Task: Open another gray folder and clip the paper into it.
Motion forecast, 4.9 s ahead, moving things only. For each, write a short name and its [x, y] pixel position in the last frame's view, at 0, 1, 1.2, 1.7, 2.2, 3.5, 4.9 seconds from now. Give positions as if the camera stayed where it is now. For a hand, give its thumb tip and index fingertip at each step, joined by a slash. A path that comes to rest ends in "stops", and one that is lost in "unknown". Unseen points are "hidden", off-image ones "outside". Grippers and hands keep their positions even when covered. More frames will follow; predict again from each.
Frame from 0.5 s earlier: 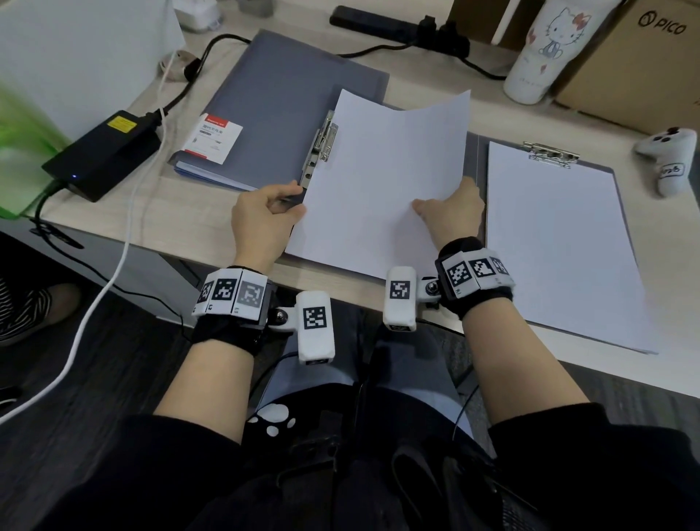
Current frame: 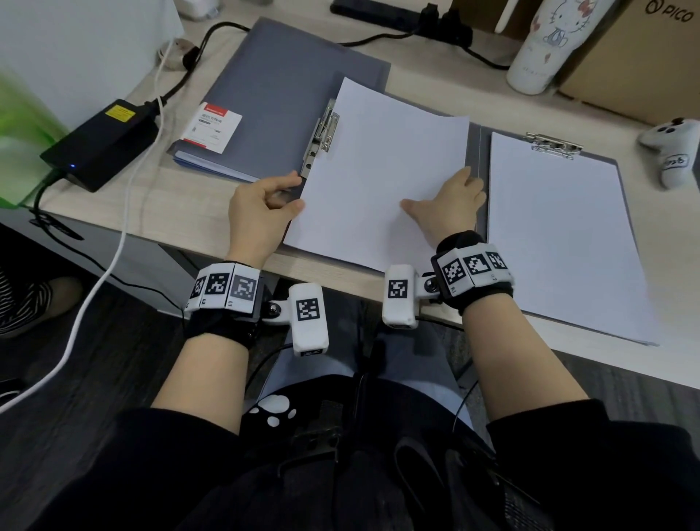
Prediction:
gray folder with metal clips: [475, 206] [472, 199] [472, 197] [474, 197] [473, 203] [477, 212] [645, 229]
left hand: [302, 203]/[300, 180] [323, 129]/[333, 139] [328, 121]/[341, 127] [320, 96]/[332, 118] [305, 143]/[300, 138] [302, 197]/[298, 219] [577, 214]/[580, 245]
right hand: [404, 200]/[472, 170] [397, 201]/[433, 172] [396, 201]/[435, 170] [395, 201]/[432, 167] [395, 201]/[433, 165] [386, 227]/[425, 186] outside

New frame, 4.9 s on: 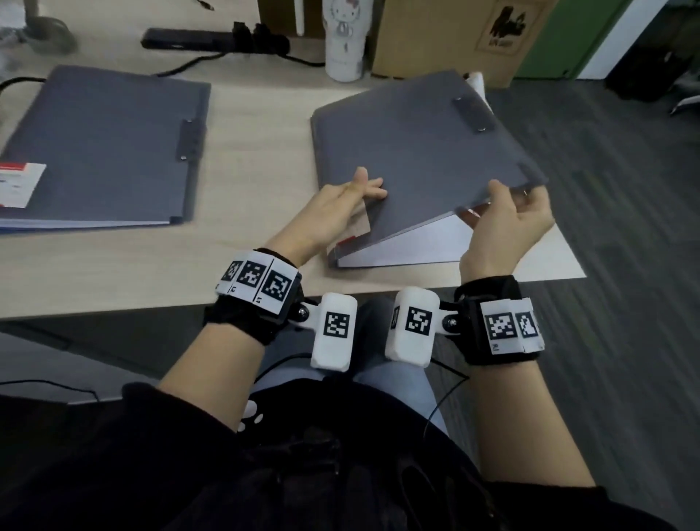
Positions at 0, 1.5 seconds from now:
gray folder with metal clips: [421, 164] [302, 161]
left hand: [365, 167]/[390, 194] [232, 202]/[206, 170]
right hand: [487, 187]/[503, 161] [352, 195]/[388, 201]

